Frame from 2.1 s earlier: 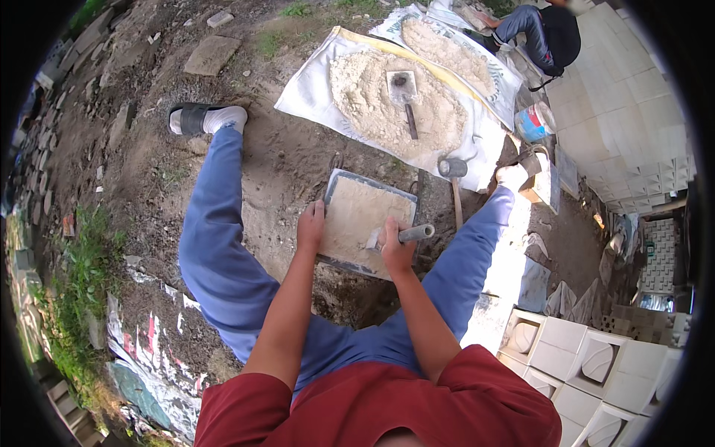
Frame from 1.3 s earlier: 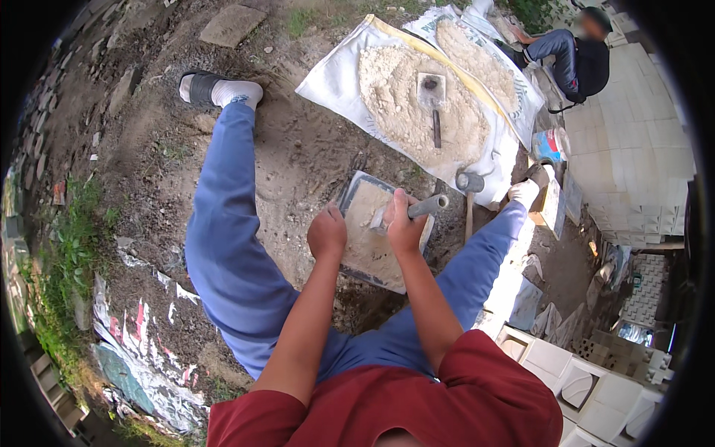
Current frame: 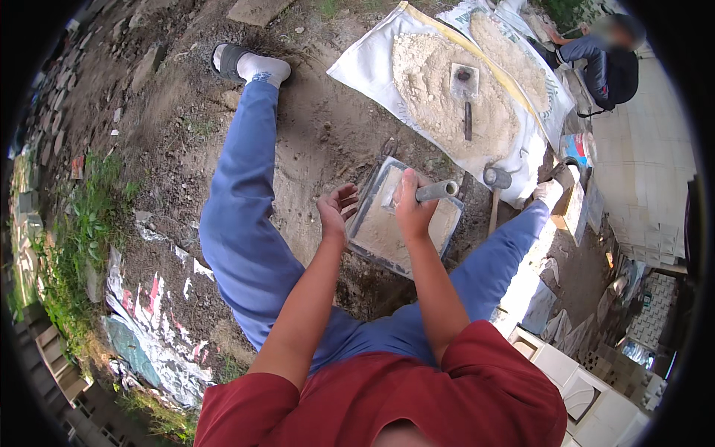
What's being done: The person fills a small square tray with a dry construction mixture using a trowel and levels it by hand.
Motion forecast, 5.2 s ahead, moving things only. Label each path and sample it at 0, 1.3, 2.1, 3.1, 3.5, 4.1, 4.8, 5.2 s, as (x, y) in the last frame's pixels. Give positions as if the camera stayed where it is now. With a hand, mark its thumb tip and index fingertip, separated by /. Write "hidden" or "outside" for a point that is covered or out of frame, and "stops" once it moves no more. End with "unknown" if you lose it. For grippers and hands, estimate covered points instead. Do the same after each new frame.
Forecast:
metal tamper with pipe handle: (420, 193) (390, 196) (440, 168) (430, 286) stops
square-bladed metal trowel: (465, 92) (465, 92) (465, 92) (465, 92) (371, 121) (405, 123) (394, 173) (395, 165)
left hand: (325, 192)/(353, 188) (317, 193)/(345, 180) (351, 212)/(333, 187) (325, 231)/(308, 208) (361, 279)/(343, 254) (366, 249)/(354, 231) (335, 203)/(319, 183) unknown
right hand: (407, 170)/(405, 194) (373, 178)/(368, 195) (440, 141)/(433, 163) (360, 154)/(369, 149) (378, 152)/(389, 142) (408, 154)/(418, 146) (403, 188)/(413, 193) (405, 178)/(414, 181)

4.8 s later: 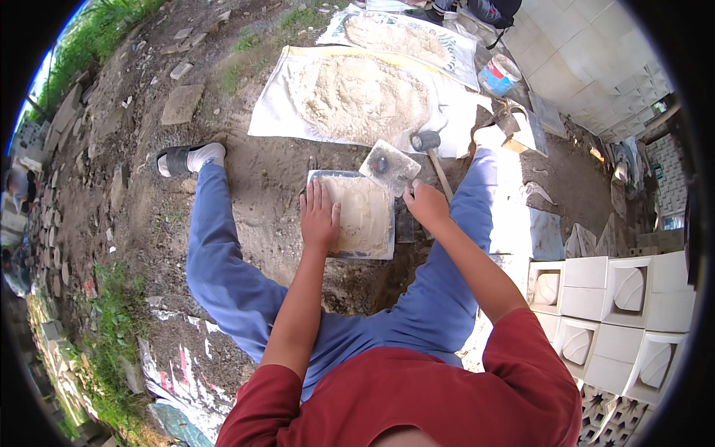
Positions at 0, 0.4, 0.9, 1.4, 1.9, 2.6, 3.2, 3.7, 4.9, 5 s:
square-bladed metal trowel: (397, 173) (398, 165) (388, 171) (380, 182) (379, 179) (385, 166) (376, 175) (398, 163) (394, 179) (398, 178)
right hand: (405, 188)/(416, 194) (408, 179)/(417, 182) (399, 183)/(408, 186) (392, 197)/(401, 199) (393, 190)/(402, 193) (397, 179)/(406, 183) (389, 187)/(399, 189) (411, 178)/(419, 186) (405, 194)/(414, 201) (407, 194)/(416, 200)

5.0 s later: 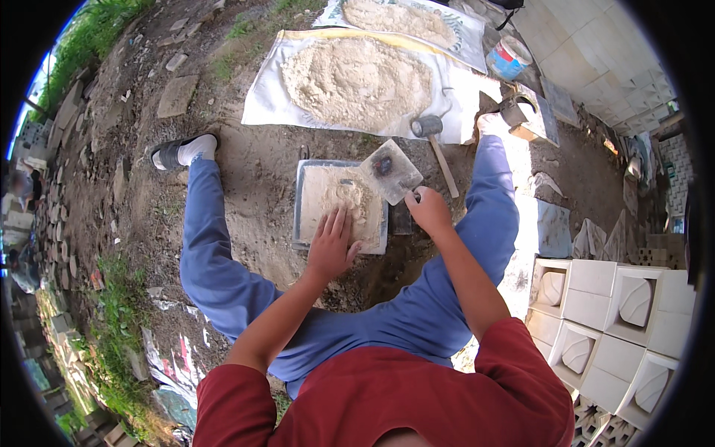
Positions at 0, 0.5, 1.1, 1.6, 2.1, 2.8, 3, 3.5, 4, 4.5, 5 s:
metal tamper with pipe handle: (422, 214) (422, 214) (422, 214) (422, 201) (422, 188) (417, 193) (419, 191) (417, 189) (440, 191) (402, 198) (406, 194)
square-bladed metal trowel: (397, 178) (410, 145) (408, 128) (459, 173) stops
left hand: (358, 242)/(345, 210) (352, 232)/(338, 199) (315, 205)/(288, 180) (321, 196)/(302, 168) (313, 186)/(293, 165) (335, 186)/(329, 174) (338, 182)/(332, 168) (337, 180)/(331, 170) (329, 173)/(322, 160) stops
right hand: (407, 194)/(415, 200) (408, 156)/(420, 156) (410, 154)/(421, 141) (408, 174)/(413, 190) (425, 157)/(426, 192) (409, 168)/(409, 197) (411, 164)/(410, 196) (401, 167)/(406, 194) (451, 164)/(443, 194) (381, 186)/(392, 206) (389, 174)/(399, 201)

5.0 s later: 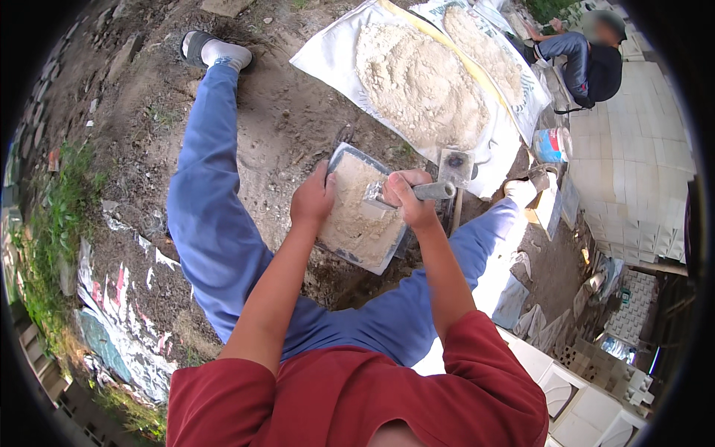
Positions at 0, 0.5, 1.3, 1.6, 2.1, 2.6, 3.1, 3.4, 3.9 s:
metal tamper with pipe handle: (408, 193) (408, 195) (420, 211) (423, 215) (416, 226) (455, 220) (431, 223) (438, 218) (438, 218)
left hand: (333, 176)/(326, 165) (340, 178)/(332, 166) (338, 174)/(331, 161) (337, 174)/(331, 161) (343, 175)/(336, 159) (357, 200)/(362, 170) (383, 215)/(394, 188) (359, 202)/(363, 172) (343, 197)/(347, 170)
right hand: (391, 174)/(400, 200) (388, 177)/(397, 200) (395, 200)/(406, 219) (402, 201)/(410, 219) (399, 211)/(407, 232) (465, 190)/(459, 205) (431, 195)/(438, 196) (389, 196)/(406, 170) (359, 210)/(376, 177)

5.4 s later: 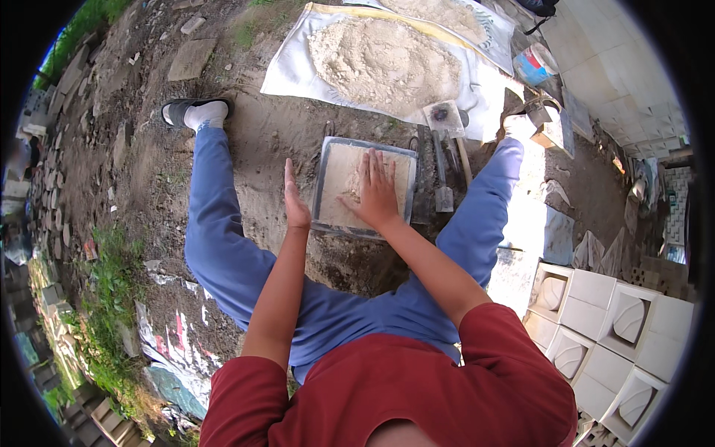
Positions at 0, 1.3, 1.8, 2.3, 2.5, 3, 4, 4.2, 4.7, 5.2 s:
left hand: (288, 177)/(292, 159) (314, 179)/(315, 155) (314, 178)/(314, 157) (331, 183)/(331, 160) (339, 187)/(339, 164) (317, 183)/(314, 158) (375, 208)/(362, 170) (386, 212)/(379, 165) (381, 214)/(395, 202) (368, 208)/(395, 197)
right hand: (339, 197)/(369, 152) (359, 202)/(364, 166) (358, 211)/(350, 199) (371, 207)/(367, 186) (371, 217)/(370, 189) (345, 214)/(340, 187) (403, 171)/(411, 156) (410, 180)/(417, 167) (413, 175)/(416, 166) (417, 174)/(417, 167)

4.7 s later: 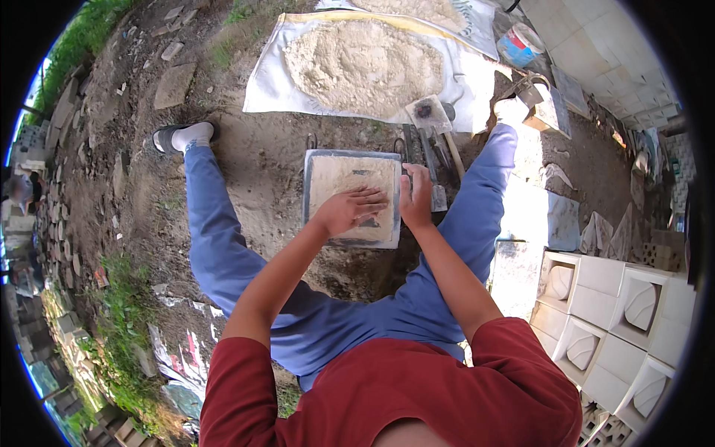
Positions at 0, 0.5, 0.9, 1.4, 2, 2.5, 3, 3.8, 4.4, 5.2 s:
left hand: (375, 219)/(388, 205) (361, 214)/(387, 200) (345, 176)/(351, 162) (308, 162)/(308, 149) (300, 162)/(308, 151) (289, 164)/(311, 150) (305, 144)/(326, 128) (326, 47)/(346, 44) (330, 169)/(325, 151) (335, 202)/(332, 172)
right hand: (403, 177)/(406, 166) (407, 175)/(407, 168) (389, 180)/(387, 174) (335, 210)/(327, 190) (363, 218)/(345, 217) (363, 206)/(351, 199) (387, 142)/(380, 136) (397, 57)/(384, 56) (368, 169)/(381, 141) (361, 201)/(384, 162)

